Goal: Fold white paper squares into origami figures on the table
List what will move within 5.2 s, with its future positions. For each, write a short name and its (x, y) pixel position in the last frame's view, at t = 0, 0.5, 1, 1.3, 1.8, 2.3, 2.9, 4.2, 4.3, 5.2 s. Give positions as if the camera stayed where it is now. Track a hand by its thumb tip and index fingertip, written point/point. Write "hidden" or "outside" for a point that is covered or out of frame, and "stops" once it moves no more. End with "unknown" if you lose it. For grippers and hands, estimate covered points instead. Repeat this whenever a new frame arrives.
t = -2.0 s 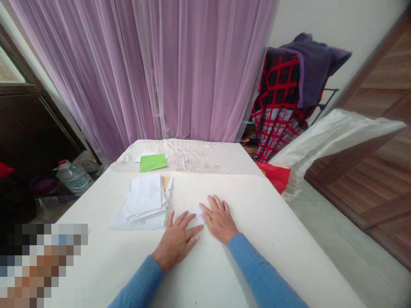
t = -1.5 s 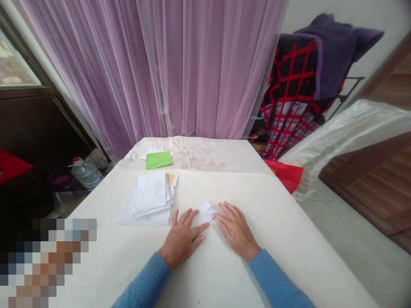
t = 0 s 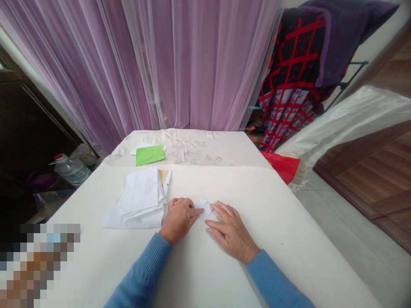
left hand: (198, 214)/(203, 213) (195, 215)/(193, 206) (192, 212)/(193, 212) (191, 211)/(193, 213) (189, 212)/(196, 213) (187, 214)/(195, 214) (198, 212)/(194, 214) (190, 212)/(197, 212) stops
right hand: (211, 228)/(205, 224) (211, 209)/(209, 204) (212, 209)/(209, 208) (214, 209)/(209, 209) (217, 211)/(209, 211) (217, 212)/(210, 213) (207, 212)/(212, 218) (217, 214)/(208, 215) (215, 213)/(208, 215) (204, 221)/(207, 213)

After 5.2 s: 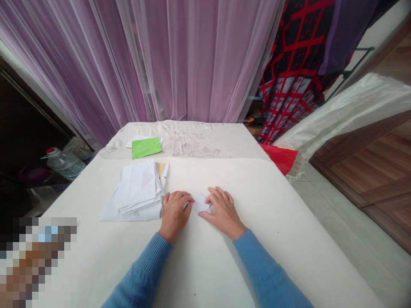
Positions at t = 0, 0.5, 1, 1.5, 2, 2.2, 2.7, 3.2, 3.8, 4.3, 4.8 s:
left hand: (190, 203)/(194, 202) (192, 204)/(194, 202) (194, 204)/(192, 198) (197, 209)/(192, 200) (196, 209)/(192, 199) (197, 210)/(193, 198) (192, 203)/(192, 203) (188, 206)/(196, 204) (192, 212)/(192, 211) (191, 207)/(191, 210) (191, 207)/(191, 211)
right hand: (202, 212)/(206, 204) (200, 210)/(205, 204) (203, 212)/(206, 197) (204, 213)/(207, 200) (204, 213)/(209, 201) (203, 213)/(208, 202) (207, 204)/(205, 196) (213, 206)/(204, 203) (209, 208)/(204, 205) (207, 200)/(208, 203) (206, 199)/(208, 202)

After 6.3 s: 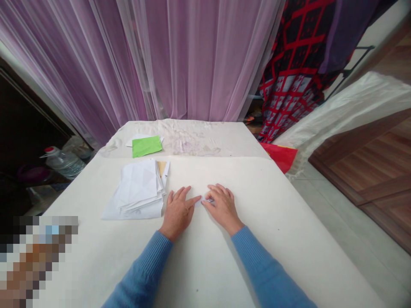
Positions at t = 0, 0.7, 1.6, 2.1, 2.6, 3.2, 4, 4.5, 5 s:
left hand: (191, 204)/(200, 197) (199, 211)/(205, 203) (205, 215)/(201, 198) (197, 207)/(196, 199) (192, 202)/(194, 202) (195, 204)/(195, 196) (193, 200)/(193, 196) (192, 200)/(191, 197) (194, 200)/(193, 190)
right hand: (205, 201)/(206, 200) (212, 197)/(210, 199) (212, 197)/(209, 198) (209, 199)/(208, 198) (208, 201)/(207, 200) (212, 197)/(210, 199) (210, 198)/(207, 201) (209, 199)/(207, 204) (206, 201)/(201, 200)

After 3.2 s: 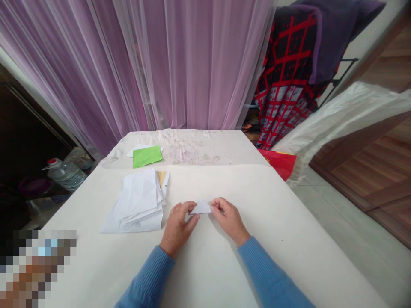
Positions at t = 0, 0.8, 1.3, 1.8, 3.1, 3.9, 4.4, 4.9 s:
right hand: (212, 207)/(211, 209) (210, 208)/(208, 212) (210, 210)/(208, 215) (207, 211)/(202, 211) (205, 213)/(200, 212) (203, 212)/(201, 212) (204, 212)/(202, 213) (206, 215)/(200, 204)

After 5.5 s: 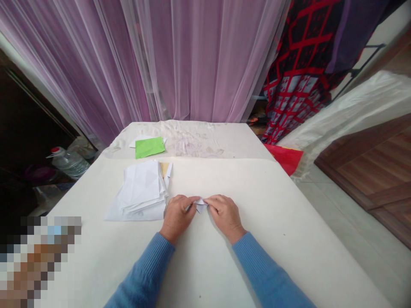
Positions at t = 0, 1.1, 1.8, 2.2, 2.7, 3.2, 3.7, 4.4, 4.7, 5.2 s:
left hand: (194, 204)/(200, 198) (192, 206)/(200, 202) (195, 207)/(197, 202) (197, 211)/(198, 202) (196, 209)/(194, 196) (196, 210)/(193, 192) (196, 211)/(195, 193) (195, 210)/(196, 202) stops
right hand: (213, 204)/(203, 202) (212, 206)/(200, 202) (209, 212)/(199, 208) (209, 211)/(198, 208) (203, 209)/(197, 201) (200, 211)/(195, 201) (201, 209)/(197, 199) (204, 224)/(200, 208) stops

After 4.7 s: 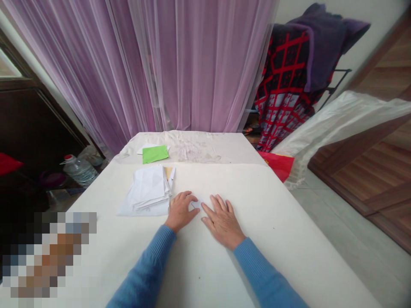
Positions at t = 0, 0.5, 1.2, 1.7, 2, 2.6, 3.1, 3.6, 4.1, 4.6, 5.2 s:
small folded white paper: (196, 205) (196, 204) (197, 206) (197, 205) (197, 204) (197, 204) (205, 204) (207, 198) (205, 200) stops
left hand: (195, 209)/(196, 202) (197, 203)/(195, 201) (196, 197)/(193, 198) (191, 201)/(191, 202) (189, 202)/(190, 201) (195, 205)/(192, 202) (203, 203)/(202, 200) (206, 192)/(205, 195) stops
right hand: (203, 218)/(201, 204) (202, 218)/(201, 204) (202, 219)/(201, 204) (203, 219)/(201, 204) (203, 218)/(203, 203) (203, 218)/(203, 203) (211, 203)/(207, 198) (210, 193)/(207, 195) stops

